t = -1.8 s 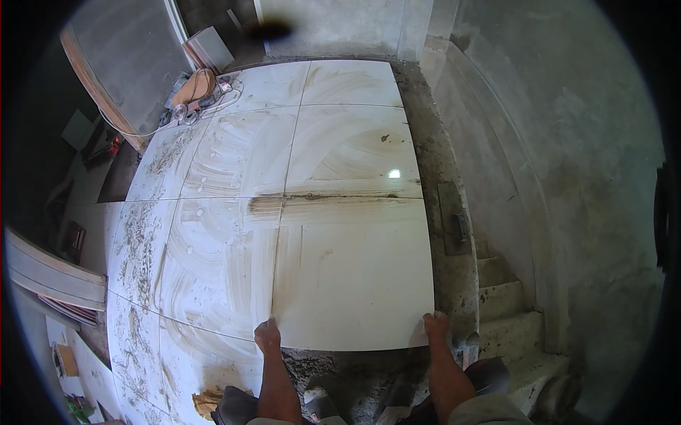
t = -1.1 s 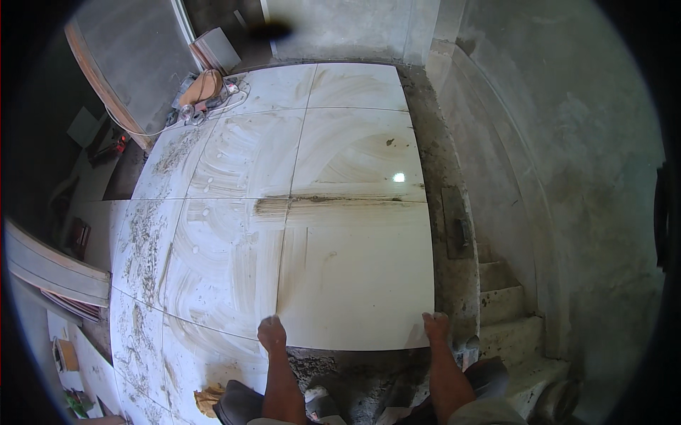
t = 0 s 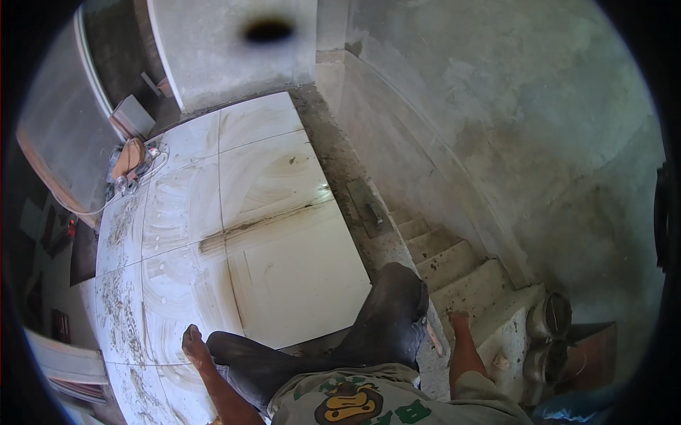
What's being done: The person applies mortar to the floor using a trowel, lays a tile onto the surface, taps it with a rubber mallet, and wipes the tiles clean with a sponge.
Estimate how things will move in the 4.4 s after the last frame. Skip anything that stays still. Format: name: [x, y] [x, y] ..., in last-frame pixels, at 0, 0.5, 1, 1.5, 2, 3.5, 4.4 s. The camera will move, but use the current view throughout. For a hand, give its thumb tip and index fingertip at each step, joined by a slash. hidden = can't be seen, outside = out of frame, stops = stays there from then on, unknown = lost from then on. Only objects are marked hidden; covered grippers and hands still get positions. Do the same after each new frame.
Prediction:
rubber mallet with wooden handle: [432, 334] [423, 320] [427, 328] hidden hidden hidden hidden
left hand: [191, 327]/[193, 328] [187, 304]/[188, 304] [244, 305]/[244, 302] [263, 297]/[268, 296] [277, 306]/[280, 308] unknown
right hand: [447, 316]/[449, 316] [426, 343]/[431, 345] [429, 355]/[429, 354] [454, 294]/[463, 287] [409, 268]/[427, 251] [400, 268]/[418, 255] unknown

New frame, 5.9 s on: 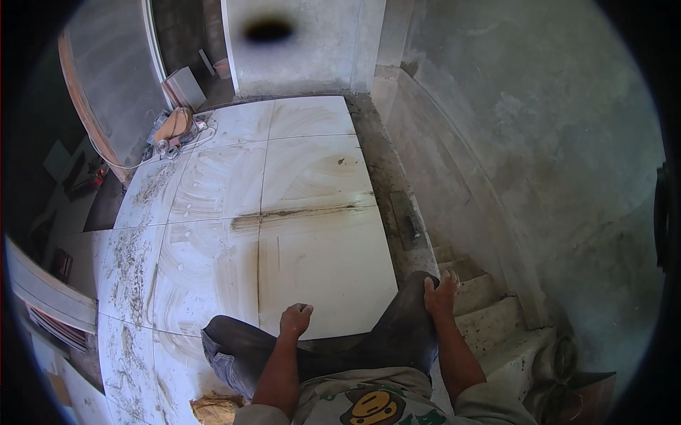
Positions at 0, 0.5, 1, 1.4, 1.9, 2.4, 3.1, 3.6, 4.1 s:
rubber mallet with wooden handle: hidden hidden hidden hidden hidden hidden [438, 344] [450, 336] [367, 230]
left hand: [310, 306]/[307, 309] [311, 307]/[306, 310] [317, 307]/[312, 309] [335, 329]/[328, 327] [332, 338]/[323, 336] [308, 313]/[288, 295] [309, 282]/[280, 265] [323, 285]/[285, 269] [325, 284]/[287, 268]
right hand: [428, 280]/[445, 269] [428, 281]/[445, 271] [429, 278]/[447, 268] [421, 277]/[436, 264] [416, 278]/[434, 266] [425, 294]/[433, 284] [434, 366]/[444, 363] [451, 358]/[459, 358] [385, 255]/[390, 259]

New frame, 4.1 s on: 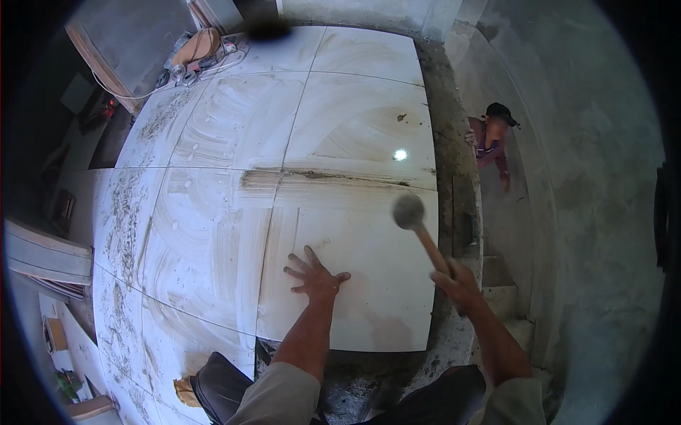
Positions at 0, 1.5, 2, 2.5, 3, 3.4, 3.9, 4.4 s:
rubber mallet with wooden handle: [421, 232] [331, 196] [327, 198] [332, 200] [335, 216] [345, 198] [353, 185] [345, 174]
right hand: [436, 277]/[438, 279] [342, 245]/[346, 253] [342, 246]/[353, 254] [344, 253]/[359, 260] [346, 261]/[357, 257] [343, 237]/[349, 246] [349, 236]/[351, 242] [352, 236]/[353, 247]

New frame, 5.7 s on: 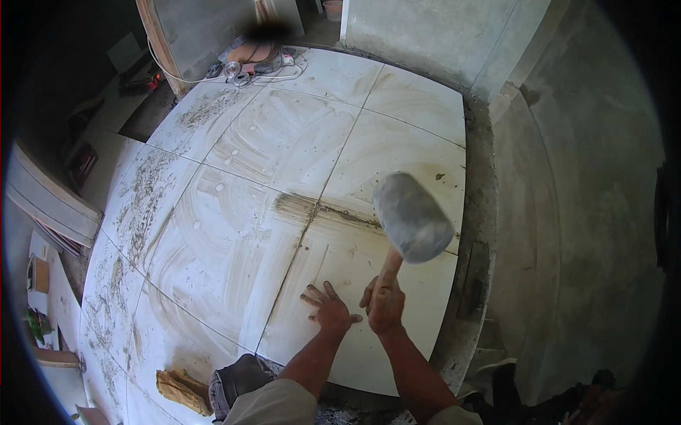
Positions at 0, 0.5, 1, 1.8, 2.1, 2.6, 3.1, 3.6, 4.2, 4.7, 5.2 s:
rubber mallet with wooden handle: [402, 242] [382, 228] [363, 267] [396, 301] [456, 306] [442, 292] [402, 296] [389, 262] [392, 262] [444, 244] [440, 245]
right hand: [381, 290]/[370, 291] [381, 288]/[374, 297] [371, 316]/[371, 323] [398, 349]/[392, 360] [428, 338]/[409, 343] [423, 336]/[410, 347] [395, 337]/[392, 346] [383, 304]/[385, 310] [370, 293]/[371, 298] [394, 293]/[383, 288] [391, 295]/[383, 298]

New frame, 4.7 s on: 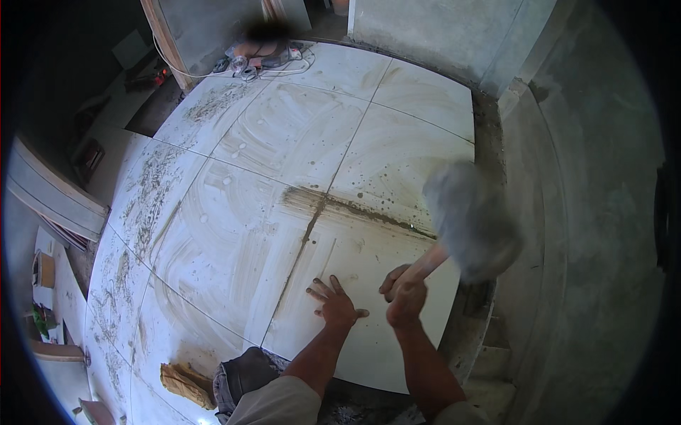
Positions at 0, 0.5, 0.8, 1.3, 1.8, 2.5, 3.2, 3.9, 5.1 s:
rubber mallet with wooden handle: [452, 239] [448, 240] [366, 242] [431, 332] [393, 315] [352, 327] [325, 334] [352, 318] [395, 288]
left hand: [368, 314]/[330, 278] [368, 314]/[330, 276] [368, 312]/[330, 276] [370, 311]/[334, 274] [303, 341]/[272, 331] [294, 346]/[268, 336] [289, 345]/[263, 332] [358, 320]/[331, 290] [363, 322]/[326, 282]
right hand: [401, 288]/[390, 283] [398, 291]/[390, 294] [373, 303]/[380, 307] [424, 382]/[416, 390] [395, 370]/[389, 380] [369, 375]/[372, 383] [345, 380]/[352, 381] [358, 376]/[358, 379] [385, 335]/[384, 340]

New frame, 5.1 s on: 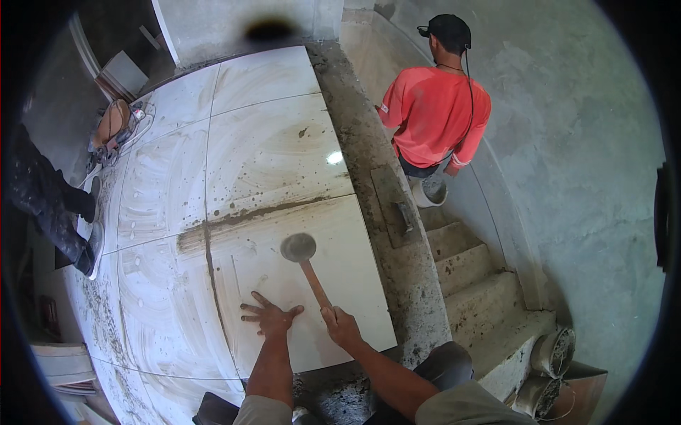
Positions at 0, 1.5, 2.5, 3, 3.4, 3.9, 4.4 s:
rubber mallet with wooden handle: [306, 266] [263, 251] [285, 236] [265, 217] [246, 251] [261, 260] [290, 281]
left hand: [303, 310]/[251, 295] [297, 302]/[250, 293] [297, 300]/[246, 290] [294, 298]/[247, 289] [285, 300]/[246, 290] [291, 299]/[247, 290] [293, 302]/[242, 289]
right hand: [324, 311]/[329, 316] [282, 292]/[297, 296] [284, 275]/[290, 282] [279, 271]/[282, 282] [273, 287]/[286, 292] [277, 288]/[290, 292] [312, 318]/[324, 326]

